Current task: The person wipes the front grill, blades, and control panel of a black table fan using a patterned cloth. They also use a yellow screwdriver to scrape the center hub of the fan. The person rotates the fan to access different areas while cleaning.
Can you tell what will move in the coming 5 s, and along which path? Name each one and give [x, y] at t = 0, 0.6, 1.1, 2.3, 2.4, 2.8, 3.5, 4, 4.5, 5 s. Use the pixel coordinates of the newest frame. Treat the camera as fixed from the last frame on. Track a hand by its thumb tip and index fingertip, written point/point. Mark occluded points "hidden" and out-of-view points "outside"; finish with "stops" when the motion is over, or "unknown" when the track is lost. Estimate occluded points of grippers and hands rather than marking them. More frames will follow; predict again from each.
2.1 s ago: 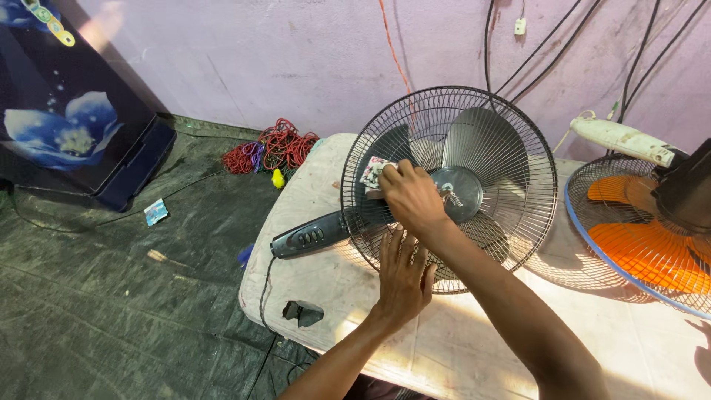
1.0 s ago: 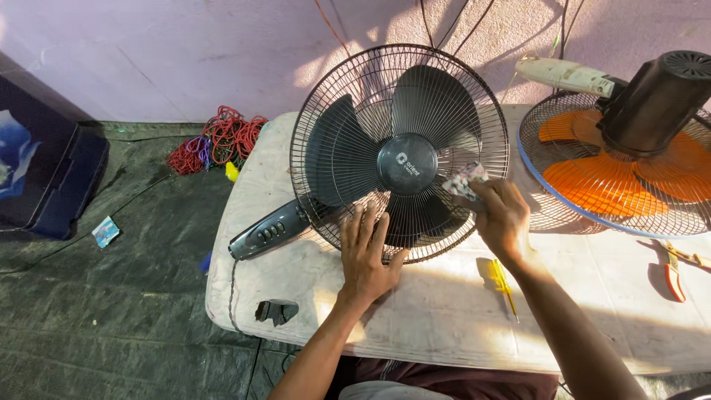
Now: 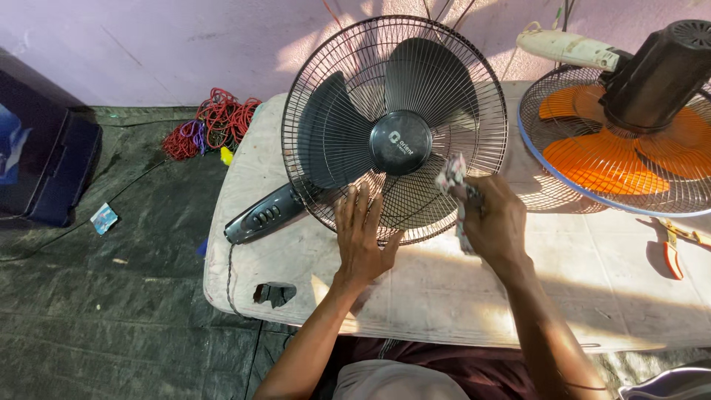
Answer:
floral patterned cloth: [455, 189] [410, 208] [348, 249] [306, 236] [344, 268] [412, 289] [527, 247] [634, 264] stops
yellow screwdriver: [502, 264] [502, 264] [502, 264] [502, 264] [502, 264] [502, 264] [502, 264] [502, 264] [543, 229] [514, 238]
left hand: [401, 230]/[377, 194] [397, 237]/[352, 197] [390, 251]/[332, 203] [364, 249]/[304, 224] [355, 253]/[306, 225] [413, 248]/[410, 238] [462, 230]/[460, 217] [444, 235]/[441, 222] [416, 230]/[413, 216] [442, 245]/[438, 229]
right hand: [459, 193]/[461, 187] [445, 224]/[441, 208] [395, 254]/[383, 239] [349, 240]/[342, 220] [370, 240]/[363, 225] [425, 248]/[419, 254] [544, 253]/[544, 234] [506, 248]/[530, 242] [535, 235]/[536, 226] [503, 247]/[521, 235]

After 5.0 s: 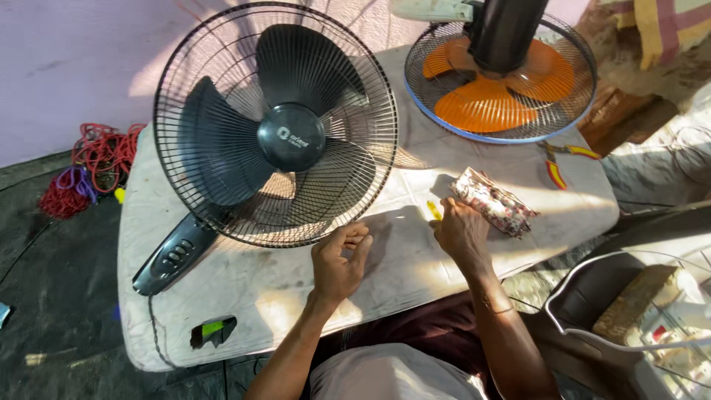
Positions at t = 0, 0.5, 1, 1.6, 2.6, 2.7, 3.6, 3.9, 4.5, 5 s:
black table fan: [281, 139] [281, 139] [281, 139] [281, 139] [281, 139] [281, 139] [289, 148] [291, 151] [286, 154] [286, 154]
floral patterned cloth: [494, 202] [494, 202] [494, 202] [471, 194] [273, 218] [264, 220] [381, 76] [321, 19] [254, 4] [182, 20]
yellow screwdriver: [434, 211] [443, 234] stops
left hand: [368, 238]/[362, 224] [328, 225]/[320, 213] [298, 219]/[279, 208] [295, 223]/[279, 213] [331, 175]/[342, 162] [324, 180]/[329, 165] [301, 155]/[250, 120] [312, 161]/[262, 124] [309, 163]/[261, 128] [307, 163]/[257, 128]
right hand: [429, 221]/[441, 205] [492, 193]/[508, 178] [443, 167]/[452, 147] [479, 203]/[494, 183] [339, 175]/[334, 174] [351, 178]/[351, 170] [394, 69]/[398, 61] [362, 41]/[361, 33] [313, 20]/[304, 13] [262, 26]/[251, 16]

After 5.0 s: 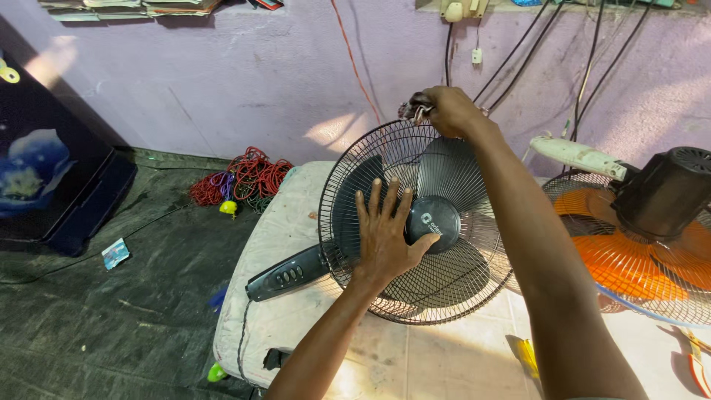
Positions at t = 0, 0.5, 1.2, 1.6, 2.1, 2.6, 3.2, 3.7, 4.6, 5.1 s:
black table fan: [423, 222] [425, 223] [424, 222] [427, 222] [423, 222] [430, 219] [421, 215] [420, 212] [422, 209] [428, 205]
floral patterned cloth: [416, 109] [401, 108] [325, 173] [357, 138] [381, 127] [326, 217] [355, 129] [497, 134] [413, 348] [494, 280]
left hand: [438, 236]/[407, 192] [438, 238]/[408, 192] [438, 239]/[413, 191] [439, 238]/[411, 191] [434, 238]/[411, 196] [437, 236]/[409, 191] [432, 232]/[408, 195] [429, 231]/[404, 196] [432, 231]/[407, 195] [412, 241]/[396, 210]
right hand: [434, 115]/[427, 106] [425, 114]/[407, 107] [344, 160]/[329, 159] [373, 132]/[360, 132] [340, 155]/[337, 155] [323, 261]/[324, 257] [368, 125]/[359, 128] [510, 148]/[496, 135] [433, 335]/[425, 328] [510, 297]/[506, 278]

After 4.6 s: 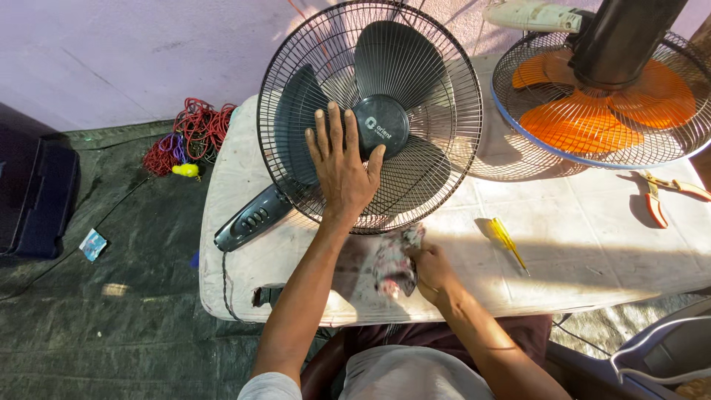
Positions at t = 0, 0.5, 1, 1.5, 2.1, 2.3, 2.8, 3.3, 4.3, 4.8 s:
black table fan: [372, 126] [377, 120] [369, 130] [368, 133] [375, 133] [373, 132] [374, 127] [394, 120] [406, 111] [408, 110]
floral patterned cloth: [394, 264] [456, 181] [466, 168] [445, 150] [367, 196] [449, 177] [447, 206] [497, 145] [368, 200] [420, 160]
left hand: [383, 146]/[349, 113] [366, 162]/[341, 132] [308, 217]/[269, 177] [299, 218]/[258, 177] [309, 222]/[267, 176] [290, 230]/[254, 182] [270, 242]/[253, 209] [321, 256]/[290, 226] [358, 277]/[348, 219] [354, 268]/[350, 213]
right hand: [410, 248]/[402, 244] [474, 194]/[467, 176] [478, 186]/[474, 170] [457, 156]/[457, 144] [391, 197]/[373, 185] [447, 167]/[440, 161] [447, 200]/[458, 185] [483, 140]/[493, 134] [386, 214]/[377, 201] [434, 160]/[432, 152]

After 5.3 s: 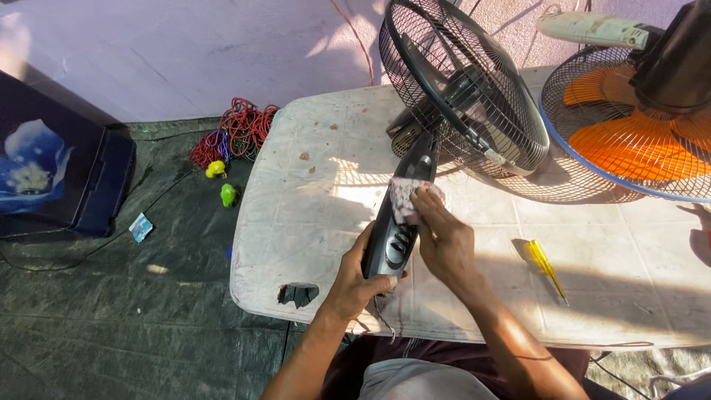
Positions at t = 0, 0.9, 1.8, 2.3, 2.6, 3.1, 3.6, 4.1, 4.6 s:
floral patterned cloth: [410, 199] [410, 156] [404, 149] [434, 174] [448, 245] [507, 212] [407, 182] [404, 174] [403, 161]
left hand: [392, 281]/[388, 221] [392, 286]/[391, 226] [394, 295]/[395, 233] [400, 295]/[401, 239] [402, 291]/[403, 235] [402, 290]/[400, 232] [400, 293]/[403, 235] [401, 295]/[404, 239] [403, 296]/[399, 236]
right hand: [419, 214]/[415, 196] [425, 177]/[416, 164] [414, 161]/[416, 143] [442, 186]/[440, 183] [483, 226]/[461, 220] [480, 229]/[482, 212] [438, 199]/[421, 173] [433, 186]/[419, 158] [429, 172]/[422, 144]

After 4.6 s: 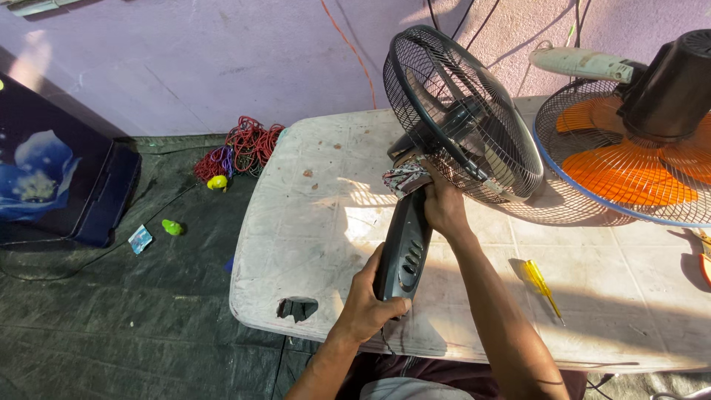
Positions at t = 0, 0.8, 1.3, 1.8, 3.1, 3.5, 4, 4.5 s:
floral patterned cloth: [407, 177] [410, 179] [407, 208] [485, 245] [439, 194] [441, 199] [434, 179] [430, 169]
right hand: [432, 188]/[425, 161] [433, 188]/[428, 163] [435, 223]/[424, 194] [492, 249]/[486, 236] [447, 211]/[443, 181] [437, 202]/[432, 207] [435, 194]/[441, 194] [428, 188]/[433, 176]

